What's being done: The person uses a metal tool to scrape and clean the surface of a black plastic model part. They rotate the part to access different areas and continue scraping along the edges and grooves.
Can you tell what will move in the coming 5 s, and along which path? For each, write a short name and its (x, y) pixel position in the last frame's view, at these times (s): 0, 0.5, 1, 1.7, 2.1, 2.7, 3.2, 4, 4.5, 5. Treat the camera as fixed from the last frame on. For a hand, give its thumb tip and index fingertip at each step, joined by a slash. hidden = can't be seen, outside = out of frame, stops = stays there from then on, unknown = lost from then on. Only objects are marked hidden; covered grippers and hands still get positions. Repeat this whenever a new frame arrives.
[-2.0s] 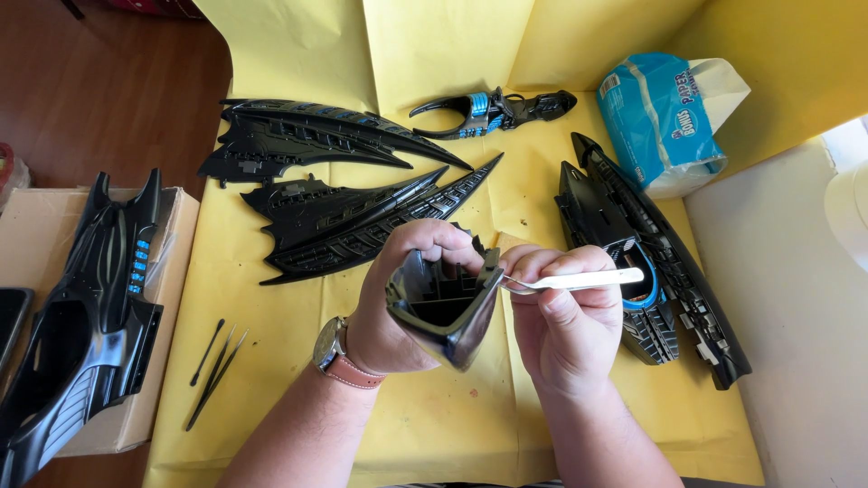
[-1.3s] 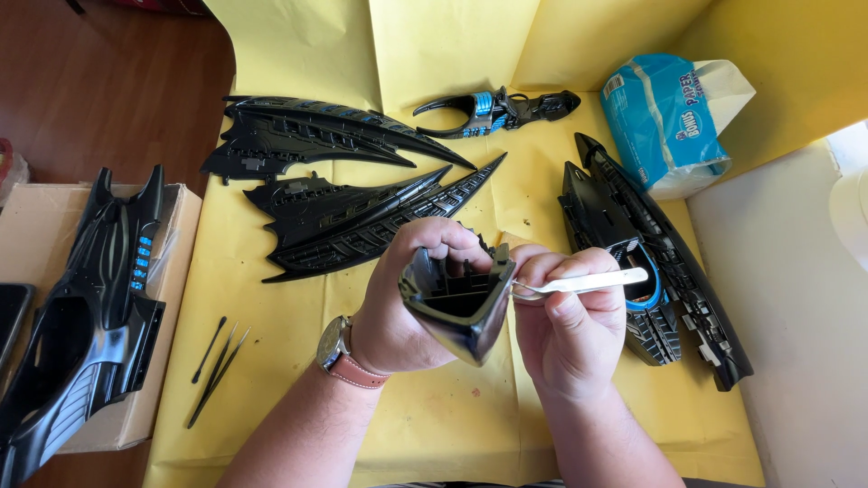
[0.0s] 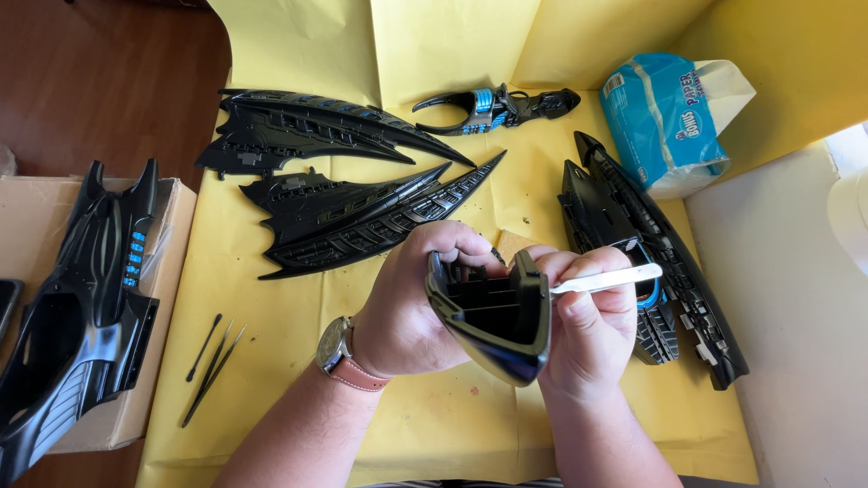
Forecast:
long black plastic model hull: (491, 312) (501, 319) (498, 316) (459, 273) (401, 232) (349, 191) (332, 192) (317, 201) (193, 208) (241, 241)
silver curved-tip tweezers: (601, 281) (609, 284) (607, 289) (587, 300) (619, 268) (533, 292) (499, 297) (488, 310) (623, 220) (570, 229)
left hand: (502, 303)/(473, 241) (504, 302)/(473, 240) (507, 303)/(474, 243) (486, 283)/(461, 235) (482, 283)/(477, 258) (460, 253)/(423, 198) (385, 239)/(362, 173) (416, 224)/(356, 184) (182, 222)/(156, 134) (313, 263)/(239, 165)
right hand: (563, 296)/(569, 286) (562, 304)/(570, 295) (556, 306)/(566, 299) (566, 319)/(569, 300) (622, 286)/(597, 265) (505, 265)/(509, 222) (477, 272)/(476, 233) (463, 286)/(458, 249) (595, 202)/(600, 172) (565, 212)/(551, 192)

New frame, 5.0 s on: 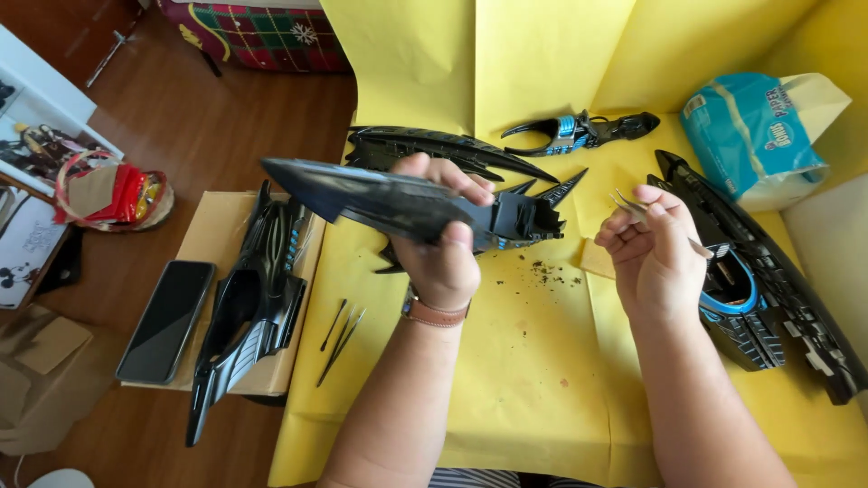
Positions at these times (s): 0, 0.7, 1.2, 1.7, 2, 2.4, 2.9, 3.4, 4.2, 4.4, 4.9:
long black plastic model hull: (414, 207) (545, 244) (542, 254) (554, 263) (556, 263) (559, 267) (558, 267) (561, 270) stops
silver curved-tip tweezers: (660, 225) (684, 278) (672, 313) (668, 317) (670, 315) (675, 316) (677, 311) (682, 307) (688, 288) stops
left hand: (464, 223)/(415, 156) (602, 272)/(558, 215) (578, 290)/(556, 220) (581, 295)/(559, 224) (580, 296)/(560, 227) (583, 295)/(562, 227) (582, 296)/(564, 229) (589, 291)/(565, 231) (577, 288)/(570, 231) (572, 285)/(569, 231) (576, 293)/(573, 233)
right hand: (654, 210)/(640, 193) (641, 265)/(648, 257) (615, 284)/(626, 273) (614, 285)/(626, 275) (615, 281)/(624, 274) (617, 282)/(625, 273) (618, 279)/(622, 271) (619, 277)/(624, 269) (624, 275)/(623, 270) (627, 273)/(625, 267) (618, 278)/(618, 273)

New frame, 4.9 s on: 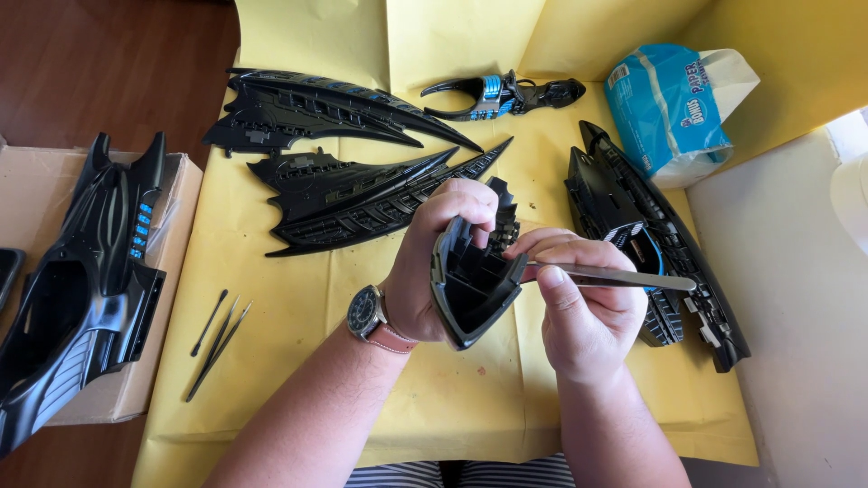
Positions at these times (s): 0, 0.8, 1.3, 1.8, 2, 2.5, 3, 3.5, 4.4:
long black plastic model hull: (476, 274) (465, 273) (469, 268) (477, 264) (477, 264) (484, 265) (480, 285) (468, 291) (491, 287)
silver curved-tip tweezers: (612, 277) (604, 289) (603, 297) (601, 310) (600, 309) (627, 267) (636, 262) stops
left hand: (490, 298)/(489, 222) (510, 313)/(484, 227) (521, 300)/(481, 227) (536, 312)/(481, 234) (540, 319)/(480, 235) (520, 325)/(483, 232) (520, 314)/(470, 258) (500, 255)/(462, 265) (514, 266)/(478, 259)
right hand: (539, 272)/(540, 265) (534, 277)/(533, 274) (541, 277)/(536, 274) (545, 281)/(537, 277) (544, 284)/(536, 277) (573, 258)/(559, 261) (580, 254)/(566, 254) (579, 250)/(563, 255) (573, 257)/(560, 259)

